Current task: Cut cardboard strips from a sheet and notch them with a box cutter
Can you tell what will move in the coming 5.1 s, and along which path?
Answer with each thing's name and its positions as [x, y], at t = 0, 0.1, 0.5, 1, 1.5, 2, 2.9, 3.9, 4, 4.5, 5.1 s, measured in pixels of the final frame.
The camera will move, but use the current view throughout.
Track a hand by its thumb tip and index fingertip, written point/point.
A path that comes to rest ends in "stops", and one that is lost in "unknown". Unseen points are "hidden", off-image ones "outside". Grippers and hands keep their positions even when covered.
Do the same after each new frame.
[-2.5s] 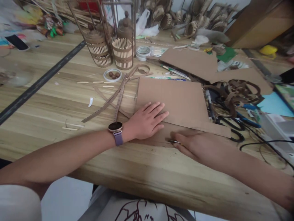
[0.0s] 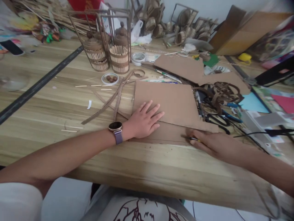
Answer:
black and yellow box cutter: hidden [188, 139] [150, 137] [148, 138] [148, 138] hidden hidden [144, 138] [144, 138] [145, 140] [170, 137]
rectangular cardboard sheet: [169, 134] [166, 134] [141, 136] [139, 136] [139, 138] [139, 138] [160, 132] [139, 138] [139, 138] [166, 126] [160, 132]

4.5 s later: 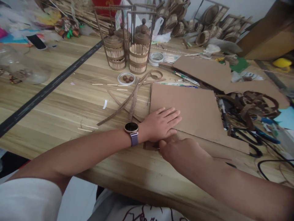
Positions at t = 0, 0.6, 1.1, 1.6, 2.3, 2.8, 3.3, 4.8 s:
black and yellow box cutter: [159, 149] [188, 150] [157, 145] [157, 146] [158, 148] [192, 151] [156, 144] [214, 156]
rectangular cardboard sheet: [184, 136] [177, 142] [152, 144] [152, 144] [197, 143] [177, 142] [151, 143] [197, 142]
right hand: [171, 147]/[167, 148] [186, 150]/[188, 151] [162, 144]/[167, 147] [165, 144]/[169, 148] [172, 146]/[169, 149] [187, 151]/[191, 153] [162, 144]/[166, 147] [176, 146]/[167, 150]

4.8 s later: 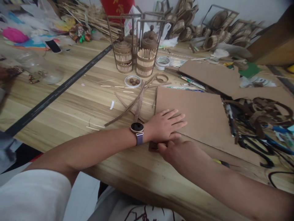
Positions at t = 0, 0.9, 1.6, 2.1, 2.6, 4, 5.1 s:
black and yellow box cutter: [221, 163] [158, 148] [157, 148] [222, 162] hidden [222, 122] [215, 127]
rectangular cardboard sheet: [202, 147] [205, 147] [206, 148] [205, 149] [183, 146] [189, 140] [180, 141]
left hand: [181, 136]/[186, 123] [180, 134]/[186, 122] [181, 134]/[186, 122] [179, 134]/[186, 123] [178, 133]/[184, 123] [161, 149]/[160, 135] [152, 147]/[152, 132]
right hand: [180, 150]/[170, 153] [174, 148]/[172, 153] [176, 148]/[171, 153] [173, 150]/[166, 152] unknown

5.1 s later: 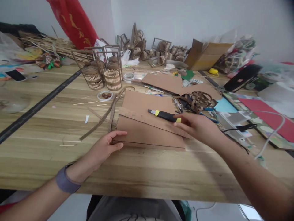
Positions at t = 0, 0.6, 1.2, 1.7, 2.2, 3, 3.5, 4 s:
black and yellow box cutter: [167, 116] [154, 137] [146, 143] [150, 146] [172, 147] [161, 145] [155, 144] [155, 142]
rectangular cardboard sheet: [149, 134] [141, 133] [142, 132] [143, 134] [145, 134] [144, 132] [142, 134] [148, 135]
left hand: [125, 144]/[126, 133] [123, 144]/[126, 129] [124, 144]/[129, 134] [125, 145]/[129, 135] [123, 144]/[127, 133] [124, 144]/[127, 133] [122, 131]/[122, 123] [143, 131]/[144, 118]
right hand: [173, 124]/[172, 120] [155, 140]/[156, 138] [153, 145]/[153, 145] [159, 147]/[155, 145] [184, 150]/[172, 146] [164, 146]/[164, 146] [161, 143]/[157, 142] [165, 143]/[161, 145]

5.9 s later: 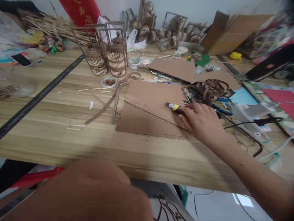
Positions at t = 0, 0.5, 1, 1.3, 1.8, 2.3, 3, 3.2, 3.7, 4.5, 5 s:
black and yellow box cutter: [180, 110] [197, 107] [197, 107] [197, 107] [197, 107] [197, 107] [197, 107] [197, 107] [197, 107] [235, 113] [279, 166]
rectangular cardboard sheet: [149, 124] [149, 124] [151, 123] [154, 124] [153, 123] [155, 121] [153, 130] [150, 136] [151, 137] [156, 134] [156, 135]
cardboard sheet with protruding tab: [155, 101] [155, 101] [155, 101] [155, 101] [155, 101] [155, 97] [153, 104] [150, 108] [149, 109] [153, 104] [153, 104]
right hand: [180, 115]/[180, 110] [194, 136]/[192, 142] [188, 137]/[186, 138] [190, 134]/[195, 133] [189, 134]/[185, 126] [189, 132]/[191, 117] [197, 138]/[184, 130] [199, 146]/[180, 137] [200, 122]/[197, 125] [222, 115]/[215, 117] [234, 163]/[231, 175]

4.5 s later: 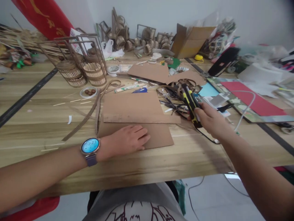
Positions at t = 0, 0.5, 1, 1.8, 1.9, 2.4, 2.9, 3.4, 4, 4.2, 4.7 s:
black and yellow box cutter: [192, 106] [215, 144] [213, 149] [201, 140] [200, 139] [197, 136] [198, 139] [195, 139] [192, 140] [191, 139] [187, 143]
left hand: [143, 146]/[147, 137] [146, 151]/[152, 134] [146, 150]/[152, 134] [145, 152]/[151, 134] [145, 153]/[152, 135] [145, 156]/[156, 139] [145, 151]/[157, 143] [153, 147]/[162, 141] [156, 143]/[165, 138] [159, 141]/[167, 136] [159, 141]/[167, 136]
right hand: [193, 108]/[189, 111] [205, 148]/[207, 159] [201, 153]/[200, 161] [197, 152]/[191, 140] [196, 149]/[189, 138] [193, 143]/[183, 135] [194, 147]/[183, 139] [187, 149]/[180, 138] [190, 153]/[184, 142] [188, 150]/[183, 140] [185, 155]/[184, 145]

